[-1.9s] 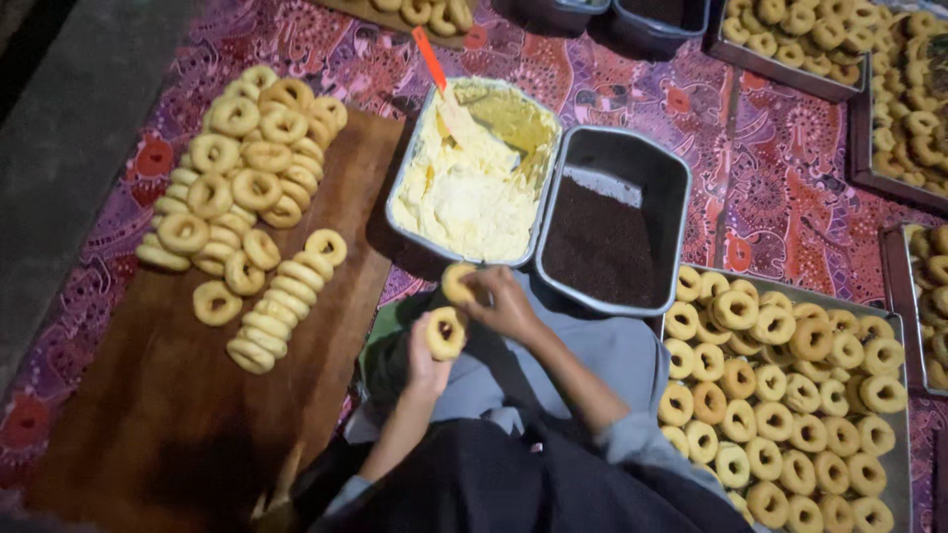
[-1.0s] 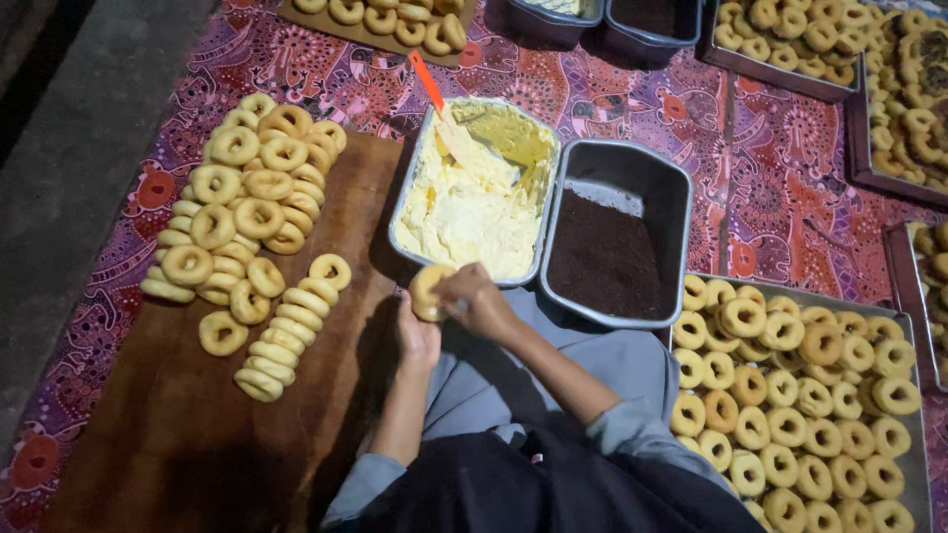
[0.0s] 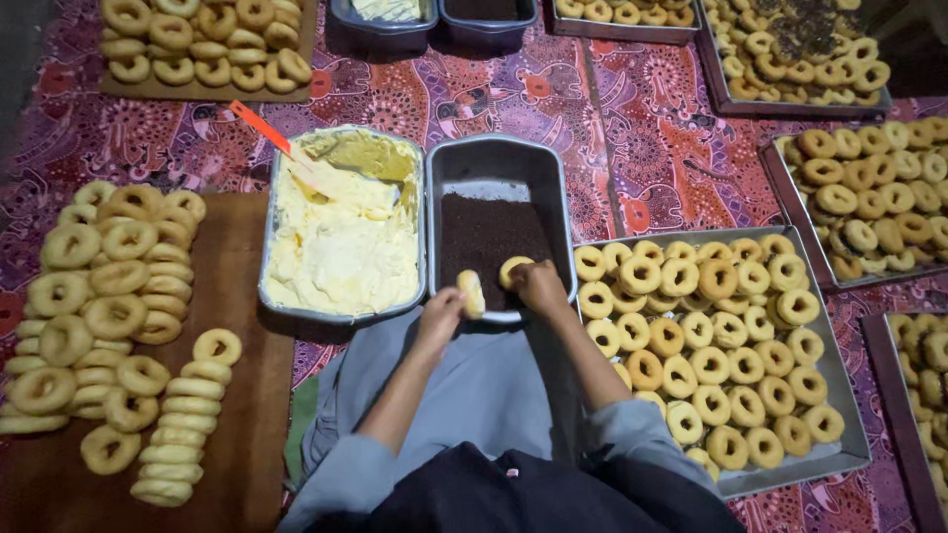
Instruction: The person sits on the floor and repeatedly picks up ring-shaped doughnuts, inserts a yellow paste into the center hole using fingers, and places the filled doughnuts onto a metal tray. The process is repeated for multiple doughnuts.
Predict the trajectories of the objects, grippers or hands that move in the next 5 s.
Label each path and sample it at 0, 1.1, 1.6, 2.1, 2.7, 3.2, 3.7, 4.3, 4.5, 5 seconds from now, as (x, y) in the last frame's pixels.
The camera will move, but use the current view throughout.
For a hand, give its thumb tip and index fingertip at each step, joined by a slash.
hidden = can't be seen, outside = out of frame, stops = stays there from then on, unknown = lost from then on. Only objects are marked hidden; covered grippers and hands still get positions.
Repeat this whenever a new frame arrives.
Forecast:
ring doughnut: (470, 293) (526, 270) (587, 286) hidden hidden hidden hidden hidden hidden hidden
ring doughnut: (517, 272) (542, 263) (592, 271) stops
ring doughnut: (161, 492) (161, 492) (161, 492) (161, 492) (169, 500) (193, 463) (334, 369) (333, 352) (338, 338) (336, 340)
ring doughnut: (169, 472) (169, 472) (169, 472) (169, 472) (156, 485) (219, 451) (361, 348) (312, 334) (347, 277) (348, 277)
left hand: (465, 296)/(470, 301) (488, 279)/(496, 275) (328, 361)/(335, 351) (334, 391)/(346, 403) (207, 434)/(151, 442) (199, 454)/(175, 473) (318, 367)/(326, 351) (304, 345)/(327, 328) stops
right hand: (514, 281)/(513, 274) (560, 265)/(544, 259) (601, 273)/(594, 273) (604, 270)/(606, 281) (588, 312)/(595, 311) (464, 335)/(464, 323) (365, 363)/(361, 331) (343, 342)/(322, 333) (355, 303)/(339, 294) (351, 296)/(338, 285)

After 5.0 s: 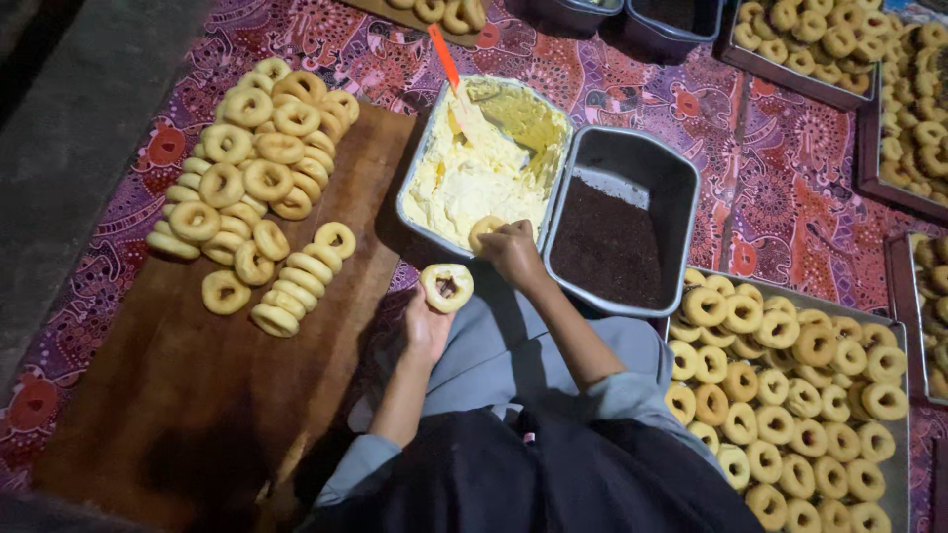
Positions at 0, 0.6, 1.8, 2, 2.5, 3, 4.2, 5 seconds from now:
ring doughnut: (446, 287) (482, 308) (581, 263) (601, 262) (736, 361) hidden hidden hidden
ring doughnut: (489, 234) (527, 273) (641, 260) (621, 250) (758, 351) (863, 406) (851, 401) (851, 401)
ring doughnut: (274, 320) (274, 320) (274, 320) (274, 320) hidden hidden (298, 318) (263, 315)
left hand: (419, 284)/(438, 271) (460, 292)/(481, 283) (562, 257)/(574, 254) (576, 258)/(589, 250) (573, 259)/(584, 252) (472, 334)/(458, 322) (307, 312)/(269, 309) (307, 296)/(282, 295)
right hand: (481, 252)/(475, 238) (509, 301)/(508, 278) (635, 280)/(639, 265) (623, 279)/(624, 259) (760, 366)/(747, 355) (860, 408)/(859, 409) (636, 359)/(637, 354) (541, 370)/(538, 364)

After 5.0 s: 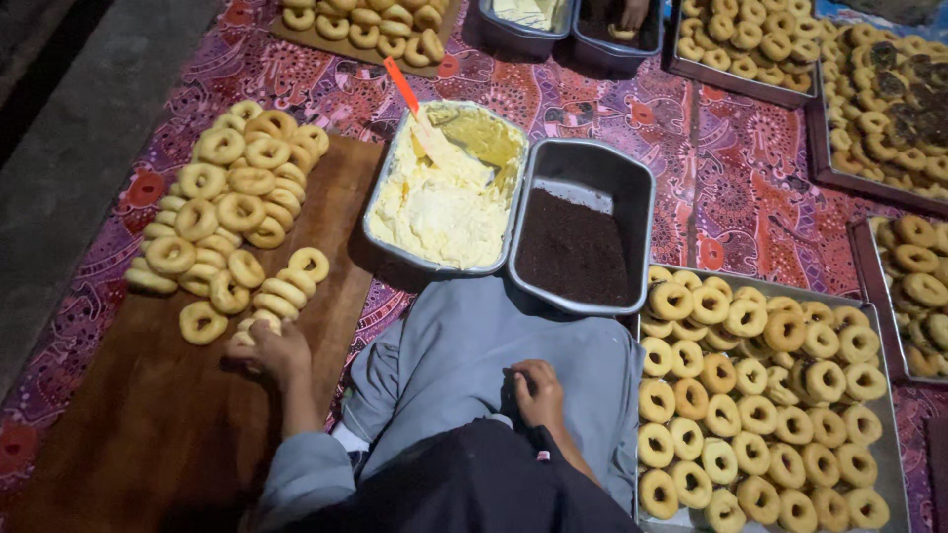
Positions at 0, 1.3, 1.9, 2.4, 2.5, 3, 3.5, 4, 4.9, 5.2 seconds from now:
ring doughnut: (246, 341) (243, 345) (244, 357) (464, 354) (461, 352) (419, 327) (427, 271) (405, 291) (437, 297) (486, 303)
ring doughnut: (262, 323) (255, 329) (252, 347) (465, 326) (467, 321) (433, 287) (452, 213) (403, 264) (482, 276) (532, 272)
left hand: (290, 320)/(265, 320) (390, 287)/(378, 240) (265, 346)/(236, 349) (444, 331)/(438, 325) (448, 326)/(445, 321) (401, 307)/(418, 306) (443, 290)/(434, 279) (385, 285)/(413, 271) (415, 296)/(432, 281) (463, 303)/(478, 290)
right hand: (521, 375)/(518, 369) (529, 375)/(524, 370) (529, 378)/(526, 372) (487, 336)/(480, 323) (496, 326)/(490, 319) (449, 317)/(441, 303) (457, 234)/(460, 219) (428, 287)/(421, 275) (484, 309)/(474, 287) (521, 303)/(520, 286)

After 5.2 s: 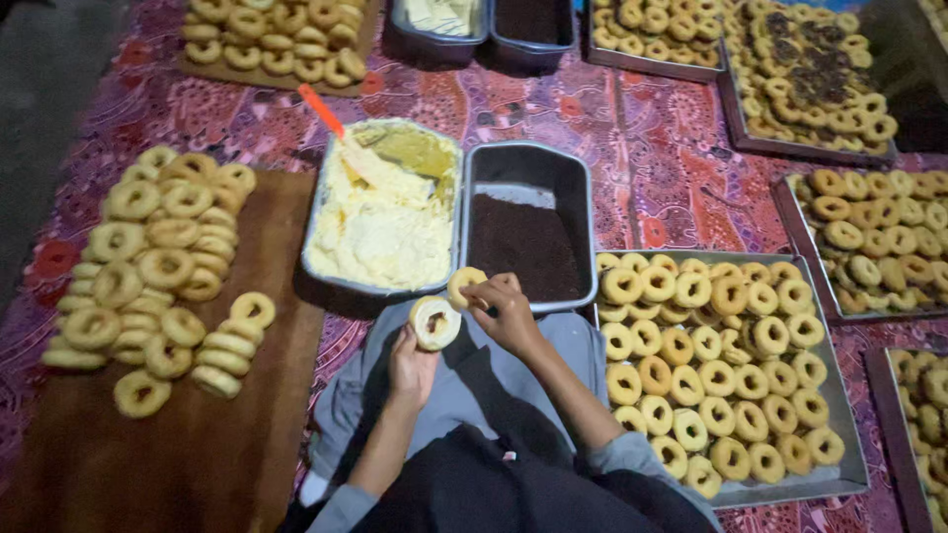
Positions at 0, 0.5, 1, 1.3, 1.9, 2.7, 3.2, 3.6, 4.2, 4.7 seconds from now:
ring doughnut: (432, 321) (498, 251) (517, 222) (533, 236) (724, 340) hidden hidden hidden hidden hidden
ring doughnut: (467, 287) (534, 247) (561, 247) (539, 228) (727, 330) (748, 329) stops
ring doughnut: (215, 381) (215, 381) (215, 381) (215, 381) (215, 381) (215, 381) (305, 380) (374, 344) (344, 314) (345, 314)
ring doughnut: (224, 361) (224, 361) (224, 361) (224, 361) (224, 361) (224, 361) (322, 370) (385, 332) (334, 291) (334, 284)
left hand: (411, 323)/(426, 306) (490, 255)/(495, 257) (495, 224)/(504, 222) (510, 246)/(523, 236) (460, 304)/(455, 305) (263, 369)/(206, 387) (315, 389)/(305, 368) (357, 332)/(364, 328) (321, 311)/(343, 293) (320, 308)/(342, 294)
right hand: (467, 316)/(462, 299) (531, 259)/(529, 251) (568, 254)/(566, 238) (546, 250)/(539, 234) (732, 332)/(726, 333) (697, 362)/(719, 362) (450, 354)/(448, 334) (392, 341)/(396, 320) (355, 304)/(346, 288) (356, 305)/(349, 287)

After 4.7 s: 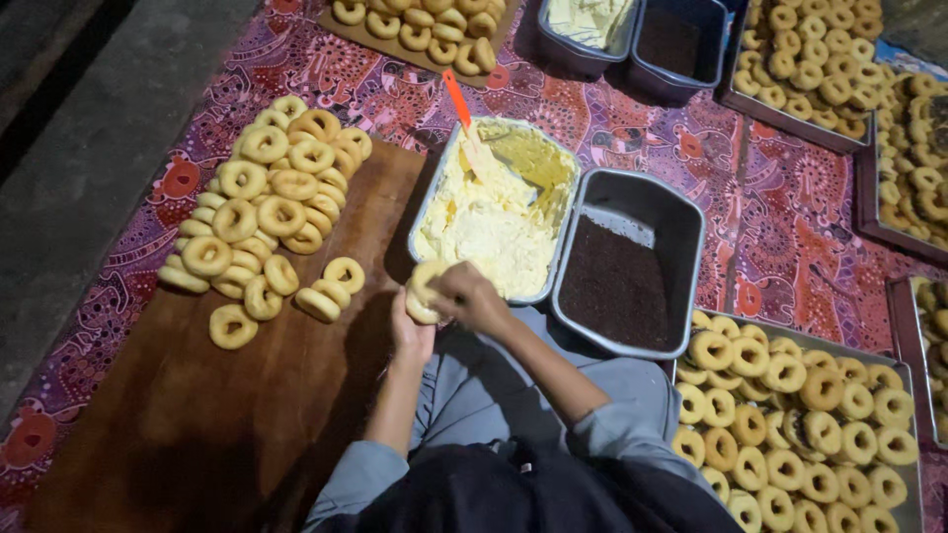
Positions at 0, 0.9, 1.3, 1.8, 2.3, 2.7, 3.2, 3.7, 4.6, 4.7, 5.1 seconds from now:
ring doughnut: (422, 305) (528, 324) (629, 257) (608, 291) (696, 352) (781, 432) stops
ring doughnut: (431, 278) (584, 301) (652, 299) (656, 287) (700, 348) (782, 422) (790, 422) stops
ring doughnut: (315, 305) (315, 305) (315, 305) (315, 305) (315, 305) (315, 305) (308, 304) (466, 357) (433, 298) stops
ring doughnut: (330, 293) (330, 293) (330, 293) (330, 293) (330, 293) (330, 293) (328, 297) (508, 338) (474, 241) (463, 252) (471, 259)
left hand: (398, 291)/(420, 282) (501, 313)/(521, 307) (620, 273)/(615, 265) (582, 286)/(599, 281) (612, 305)/(611, 295) (412, 330)/(408, 322) (351, 287)/(325, 290) (450, 339)/(446, 336) (404, 296)/(427, 282) (403, 296)/(427, 282) (415, 301)/(430, 288)
right hand: (441, 302)/(439, 282) (582, 315)/(588, 301) (662, 305)/(658, 296) (649, 303)/(658, 290) (695, 367)/(699, 353) (794, 420)/(792, 424) (720, 378)/(749, 379) (510, 334)/(513, 323) (467, 262)/(465, 256) (461, 268)/(461, 260) (463, 272)/(465, 259)

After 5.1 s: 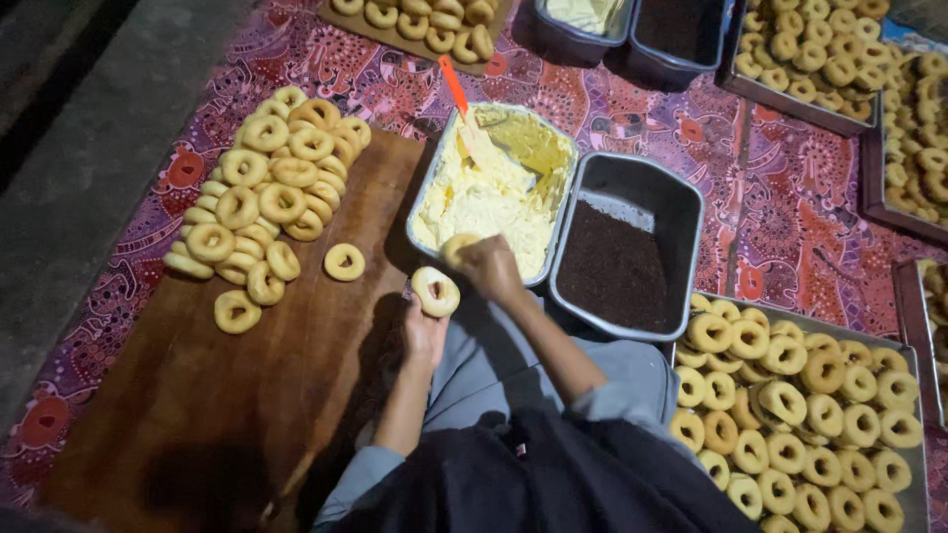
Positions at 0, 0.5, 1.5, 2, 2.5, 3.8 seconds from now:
ring doughnut: (434, 292) (505, 303) (618, 265) (672, 320) (732, 395) (747, 402)
ring doughnut: (462, 250) (536, 275) (679, 285) (684, 314) (741, 387) (759, 398)
ring doughnut: (344, 262) (344, 262) (344, 262) (344, 262) (344, 262) (294, 306)
ring doughnut: (283, 261) (283, 261) (283, 261) (283, 261) (283, 261) (317, 315)
golden ring doughnut: (265, 284) (265, 284) (265, 284) (265, 284) (265, 284) (322, 283)
left hand: (412, 294)/(427, 281) (478, 302)/(489, 285) (586, 267)/(597, 271) (624, 297)/(614, 287) (370, 304)/(333, 300) (330, 313)/(315, 314)
right hand: (457, 264)/(459, 251) (520, 300)/(521, 282) (666, 304)/(670, 293) (686, 330)/(681, 323) (746, 395)/(751, 408) (618, 350)/(626, 339)

